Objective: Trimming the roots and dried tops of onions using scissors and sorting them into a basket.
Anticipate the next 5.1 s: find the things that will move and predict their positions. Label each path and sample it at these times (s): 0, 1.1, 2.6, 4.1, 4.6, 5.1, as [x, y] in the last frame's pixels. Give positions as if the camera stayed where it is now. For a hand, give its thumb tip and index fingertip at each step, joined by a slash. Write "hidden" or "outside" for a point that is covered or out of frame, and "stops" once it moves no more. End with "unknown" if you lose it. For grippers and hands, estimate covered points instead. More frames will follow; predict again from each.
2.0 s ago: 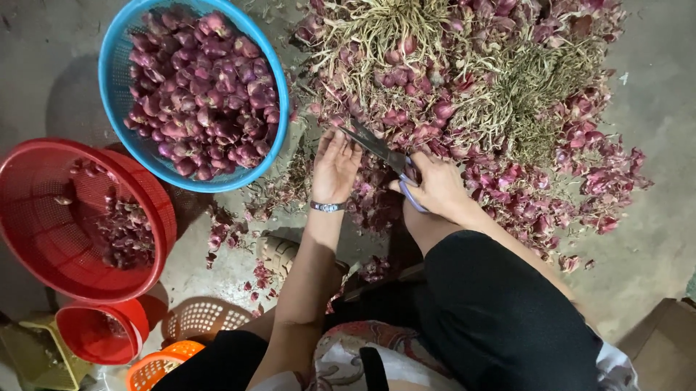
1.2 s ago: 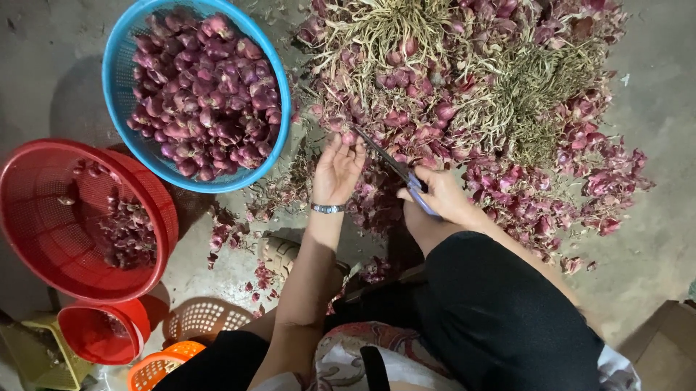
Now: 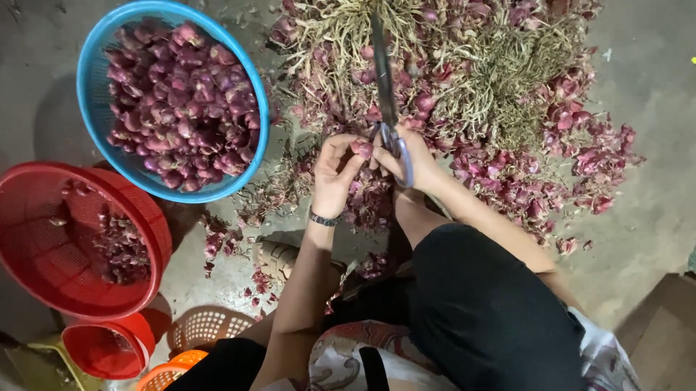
purple-handled scissors: [389, 117] [458, 176] [446, 120] [430, 157] [426, 156] [373, 98]
small red onion: [362, 148] [422, 122] [415, 148] [374, 121] [339, 135] hidden
left hand: [365, 154]/[356, 137] [430, 132]/[428, 117] [417, 158]/[423, 134] [383, 132]/[370, 102] [333, 136]/[335, 118] [328, 48]/[321, 26]
right hand: [374, 151]/[377, 147] [453, 188]/[456, 194] [413, 147]/[419, 139] [428, 186]/[446, 169] [424, 180]/[438, 162] [377, 115]/[394, 124]

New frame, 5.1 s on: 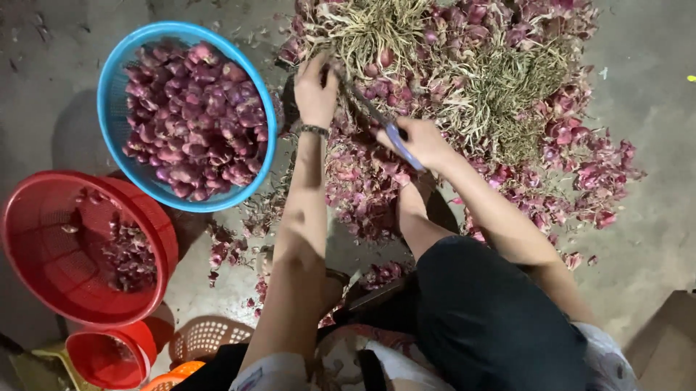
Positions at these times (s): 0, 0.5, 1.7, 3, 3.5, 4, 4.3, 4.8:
purple-handled scissors: [376, 115] [415, 120] [397, 135] [442, 277] [387, 266] [388, 244] [403, 231] [405, 224]
small red onion: hidden [330, 95] [340, 105] [402, 296] [372, 303] [361, 290] [384, 297] [384, 275]
left hand: [334, 71]/[327, 51] [339, 95]/[327, 88] [352, 107]/[345, 98] [392, 299]/[382, 291] [358, 322]/[357, 291] [362, 307]/[341, 306] [390, 319]/[364, 320] [403, 294]/[368, 276]
right hand: [380, 131]/[396, 139] [413, 140]/[421, 149] [398, 160]/[411, 157] [408, 337]/[423, 285] [404, 320]/[406, 277] [375, 304]/[381, 264] [406, 295]/[392, 257] [402, 278]/[412, 248]

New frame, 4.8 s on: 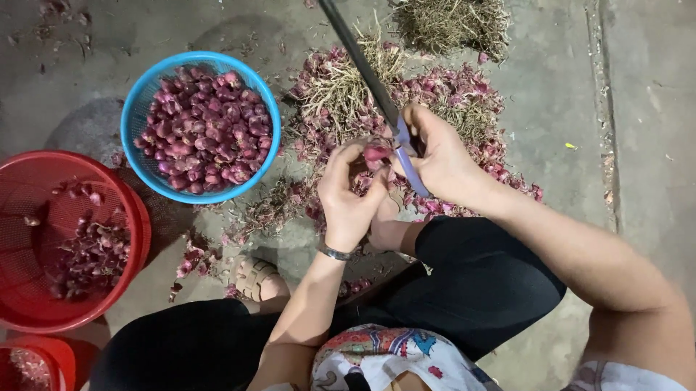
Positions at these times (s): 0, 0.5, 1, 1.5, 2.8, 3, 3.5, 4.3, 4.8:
purple-handled scissors: [390, 112] [377, 126] [381, 119] [392, 107] [391, 104] [363, 144] [298, 155] [378, 177] [369, 193]
small red onion: [375, 155] [351, 145] [372, 153] [371, 167] [370, 159] [275, 179] [64, 224] hidden hidden
left hand: [386, 171]/[367, 146] [355, 158]/[354, 142] [361, 168]/[362, 141] [358, 164]/[374, 148] [366, 176]/[369, 173] [348, 184]/[345, 190] [119, 228]/[75, 227] [334, 157]/[321, 144] [321, 166]/[319, 157]
right hand: [385, 161]/[393, 134] [390, 173]/[388, 143] [400, 158]/[397, 128] [396, 166]/[385, 148] [379, 167]/[384, 137] [366, 177]/[373, 157] [300, 181]/[305, 172] [375, 192]/[383, 194] [367, 199]/[378, 212]

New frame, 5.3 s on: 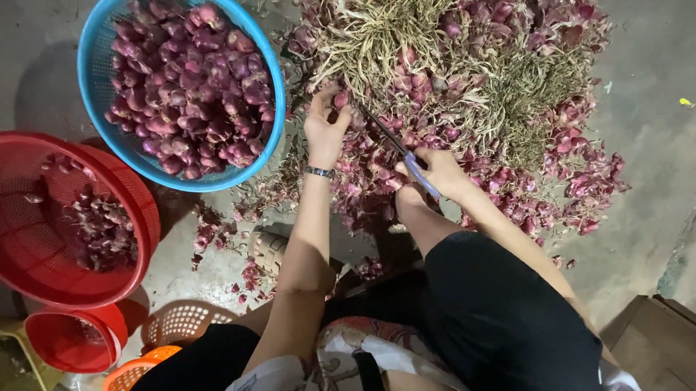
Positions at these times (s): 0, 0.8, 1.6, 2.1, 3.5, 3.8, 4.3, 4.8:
purple-handled scissors: [400, 148] [400, 121] [427, 120] [434, 125] [418, 153] [400, 156] [402, 154] [421, 111]
small red onion: [341, 100] [362, 132] [392, 153] [395, 154] [351, 123] [359, 126] [301, 127] hidden
left hand: [348, 107]/[335, 87] [366, 139]/[356, 119] [384, 165]/[383, 142] [385, 151]/[386, 147] [352, 139]/[346, 129] [359, 142]/[351, 137] [299, 134]/[301, 123] [342, 92]/[315, 74]
right hand: [402, 172]/[414, 170] [384, 160]/[394, 146] [404, 157]/[408, 140] [401, 158]/[407, 139] [412, 180]/[429, 154] [397, 185]/[416, 152] [400, 178]/[413, 169] [412, 126]/[428, 139]

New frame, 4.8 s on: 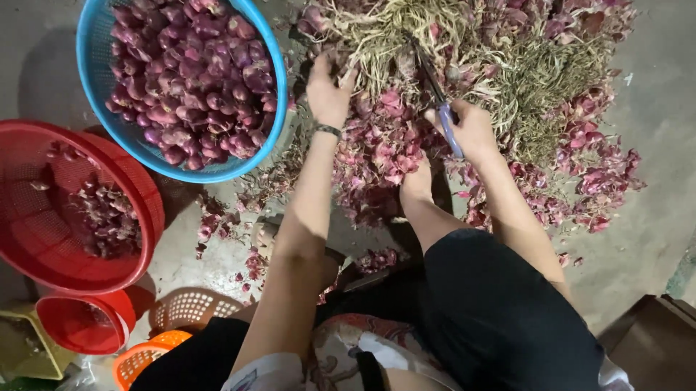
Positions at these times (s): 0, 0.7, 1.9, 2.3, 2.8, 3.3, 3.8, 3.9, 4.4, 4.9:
purple-handled scissors: [437, 96] [394, 143] [436, 130] [429, 127] [444, 110] [439, 116] [429, 127] [420, 133] [424, 155] [421, 157]
small red onion: [336, 67] [343, 104] [392, 159] [398, 145] [399, 140] [393, 142] [401, 146] [397, 149] [369, 132] [361, 125]
left hand: [353, 73]/[326, 54] [350, 105]/[344, 100] [381, 128]/[379, 134] [407, 160]/[400, 127] [397, 151]/[397, 130] [388, 145]/[386, 130] [397, 155]/[397, 134] [400, 156]/[394, 135] [357, 127]/[355, 117] [354, 126]/[354, 119]
right hand: [427, 112]/[443, 125] [393, 159]/[405, 166] [394, 176]/[402, 150] [405, 152]/[417, 136] [414, 147]/[419, 146] [407, 152]/[418, 136] [412, 153]/[417, 141] [409, 157]/[416, 144] [424, 180]/[441, 150] [426, 187]/[441, 164]

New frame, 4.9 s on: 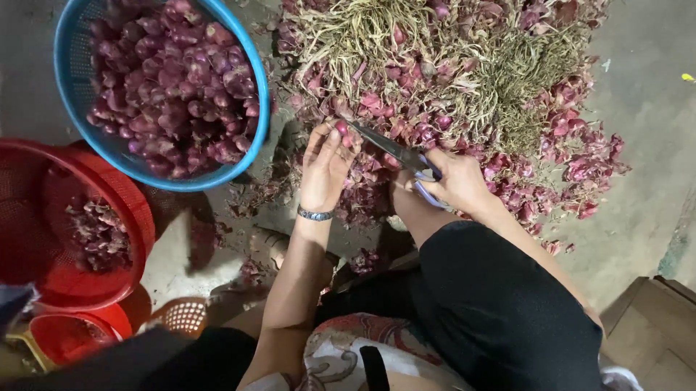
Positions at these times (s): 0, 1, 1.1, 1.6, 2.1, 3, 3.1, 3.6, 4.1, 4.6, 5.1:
purple-handled scissors: [406, 156] [406, 164] [407, 160] [409, 164] [414, 150] [384, 114] [388, 102] [396, 123] [378, 143] [378, 134] [391, 155]
small red onion: [340, 129] [343, 142] [343, 141] [344, 141] [349, 143] hidden hidden hidden hidden hidden hidden
small red onion: hidden hidden hidden hidden hidden hidden hidden [323, 102] [327, 126] [343, 120] [335, 129]
left hand: [334, 131]/[334, 124] [332, 131]/[336, 133] [331, 130]/[335, 132] [333, 133]/[335, 131] [338, 135]/[344, 131] [280, 116]/[277, 102] [303, 109]/[305, 103] [331, 104]/[318, 88] [337, 129]/[331, 121] [342, 128]/[343, 112] [337, 137]/[335, 128]
right hand: [412, 186]/[426, 163] [416, 190]/[429, 168] [418, 189]/[432, 167] [418, 191]/[431, 171] [409, 182]/[422, 163] [391, 142]/[398, 127] [392, 130]/[400, 118] [396, 146]/[413, 146] [381, 167]/[399, 161] [379, 168]/[390, 158] [388, 179]/[403, 176]

